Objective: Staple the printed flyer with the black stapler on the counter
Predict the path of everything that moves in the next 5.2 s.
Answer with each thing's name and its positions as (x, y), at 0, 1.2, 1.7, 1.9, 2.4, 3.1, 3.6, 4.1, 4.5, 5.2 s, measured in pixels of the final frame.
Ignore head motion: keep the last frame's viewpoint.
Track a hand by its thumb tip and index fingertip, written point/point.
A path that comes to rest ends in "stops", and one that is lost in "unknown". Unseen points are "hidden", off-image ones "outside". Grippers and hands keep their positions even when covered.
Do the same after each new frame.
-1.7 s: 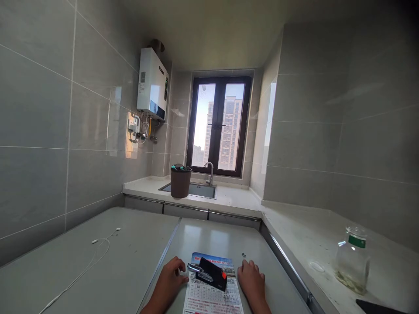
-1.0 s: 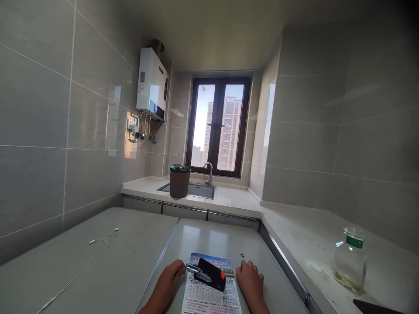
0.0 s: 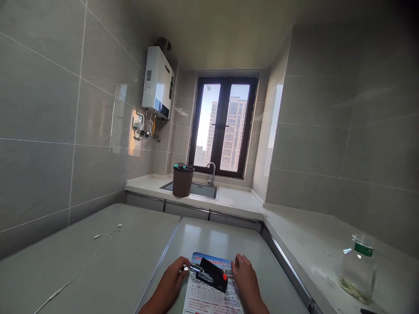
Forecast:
black stapler with orange button: (212, 275) (207, 280) (207, 281) (208, 281) (213, 273) (209, 282) (205, 281) (236, 259) (259, 280) (246, 301)
left hand: (188, 270)/(191, 271) (190, 284)/(192, 283) (191, 286)/(192, 286) (190, 287)/(192, 286) (189, 274)/(193, 275) (194, 286)/(192, 290) (186, 285)/(185, 280) (196, 291)/(200, 267) (197, 294)/(201, 273) (193, 282)/(197, 273)
right hand: (234, 262)/(233, 267) (212, 284)/(210, 269) (211, 286)/(211, 270) (212, 285)/(210, 269) (214, 276)/(215, 263) (213, 281)/(212, 270) (207, 285)/(207, 271) (238, 257)/(243, 256) (258, 279)/(261, 272) (248, 304)/(246, 293)

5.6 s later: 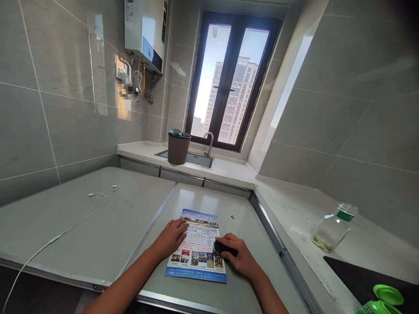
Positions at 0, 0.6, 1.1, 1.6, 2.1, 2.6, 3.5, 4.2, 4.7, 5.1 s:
black stapler with orange button: (225, 249) (219, 252) (217, 253) (217, 251) (239, 246) (187, 225) (233, 243) stops
printed flyer: (198, 242) (196, 244) (195, 244) (194, 242) (197, 248) (194, 246) (240, 262) (238, 257) stops
left hand: (184, 235)/(190, 227) (189, 255)/(196, 240) (189, 255)/(196, 240) (189, 255)/(195, 240) (188, 258)/(195, 242) (179, 220)/(178, 229) (181, 222)/(171, 236) (177, 231)/(169, 234) stops
right hand: (222, 253)/(215, 239) (220, 254)/(210, 242) (221, 255)/(208, 242) (223, 263)/(206, 248) (250, 258)/(238, 227) (195, 233)/(188, 213) (254, 227)/(257, 240) (250, 231)/(254, 241) stops

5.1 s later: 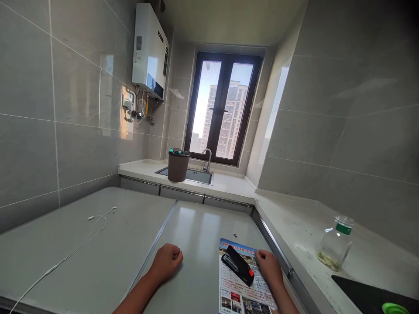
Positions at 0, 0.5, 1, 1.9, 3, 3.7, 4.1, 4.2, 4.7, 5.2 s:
black stapler with orange button: (238, 265) (238, 265) (238, 265) (238, 265) (238, 265) (238, 265) (238, 265) (226, 259) (175, 250) (175, 251)
printed flyer: (244, 282) (244, 282) (244, 282) (244, 282) (244, 282) (244, 282) (242, 281) (228, 275) (177, 271) (179, 270)
left hand: (178, 256)/(171, 258) (177, 255)/(170, 256) (179, 255)/(172, 258) (176, 258)/(170, 257) (176, 257)/(169, 256) (180, 250)/(174, 264) (181, 246)/(175, 261) (180, 244)/(173, 259) (151, 233)/(149, 246) (154, 234)/(152, 246)
right hand: (255, 251)/(260, 262) (255, 250)/(260, 262) (255, 250)/(260, 262) (255, 251)/(260, 263) (255, 251)/(260, 263) (253, 250)/(257, 261) (228, 243)/(228, 238) (218, 240)/(219, 236) (178, 234)/(177, 225) (241, 246)/(241, 255)

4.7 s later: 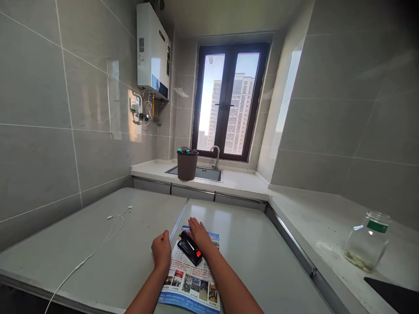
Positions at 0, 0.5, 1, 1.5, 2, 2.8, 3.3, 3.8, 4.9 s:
black stapler with orange button: (190, 248) (190, 249) (190, 248) (220, 254) stops
printed flyer: (193, 268) (195, 267) (194, 266) (226, 271) (220, 269) stops
left hand: (166, 231)/(164, 244) (169, 232)/(168, 244) (170, 231)/(168, 244) (200, 251)/(197, 255) (202, 270)/(206, 251) (200, 262)/(205, 258) stops
right hand: (191, 231)/(190, 223) (256, 243)/(257, 253) (201, 251)/(196, 241) (232, 248)/(228, 248) (227, 262)/(221, 246) (233, 244)/(234, 257) (233, 247)/(237, 256) (232, 247)/(237, 255) (230, 244)/(231, 253)

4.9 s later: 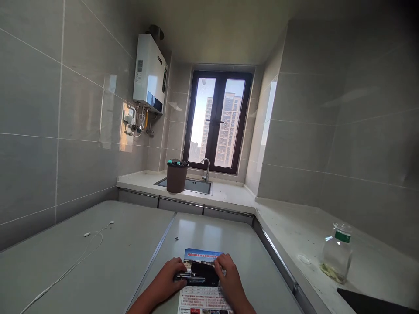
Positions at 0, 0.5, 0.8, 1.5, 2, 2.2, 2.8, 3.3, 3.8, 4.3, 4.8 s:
black stapler with orange button: (204, 275) (203, 275) (202, 271) (198, 273) (200, 271) (203, 264) (212, 260) (208, 267) stops
left hand: (184, 283)/(185, 277) (185, 278)/(186, 274) (186, 267)/(186, 263) (183, 262)/(189, 264) (181, 262)/(187, 262) (181, 262)/(186, 262) (182, 260)/(185, 267) (186, 264)/(185, 276) (188, 266)/(186, 278) (188, 267)/(186, 279) (189, 272)/(189, 284)
right hand: (216, 261)/(216, 270) (209, 280)/(207, 270) (211, 276)/(205, 268) (209, 281)/(199, 273) (209, 280)/(201, 273) (217, 271)/(208, 262) (217, 267)/(217, 257) (213, 274)/(212, 263) (214, 275)/(212, 265) (213, 276)/(211, 266) (212, 270)/(210, 260)

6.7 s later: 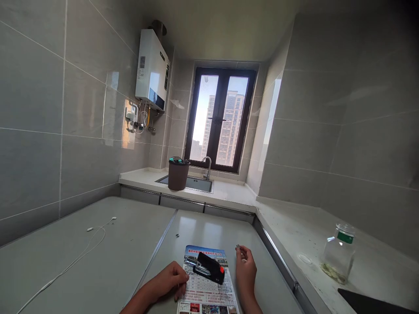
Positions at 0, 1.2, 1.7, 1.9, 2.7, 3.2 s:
left hand: (191, 276)/(183, 296) (172, 245)/(173, 251) (175, 244)/(179, 247) (179, 248)/(182, 247) (187, 264)/(191, 260) (191, 268)/(193, 263)
right hand: (238, 247)/(239, 248) (237, 263)/(235, 258) (237, 262)/(235, 258) (230, 254)/(228, 255) (213, 269)/(210, 258) (213, 269)/(210, 257)

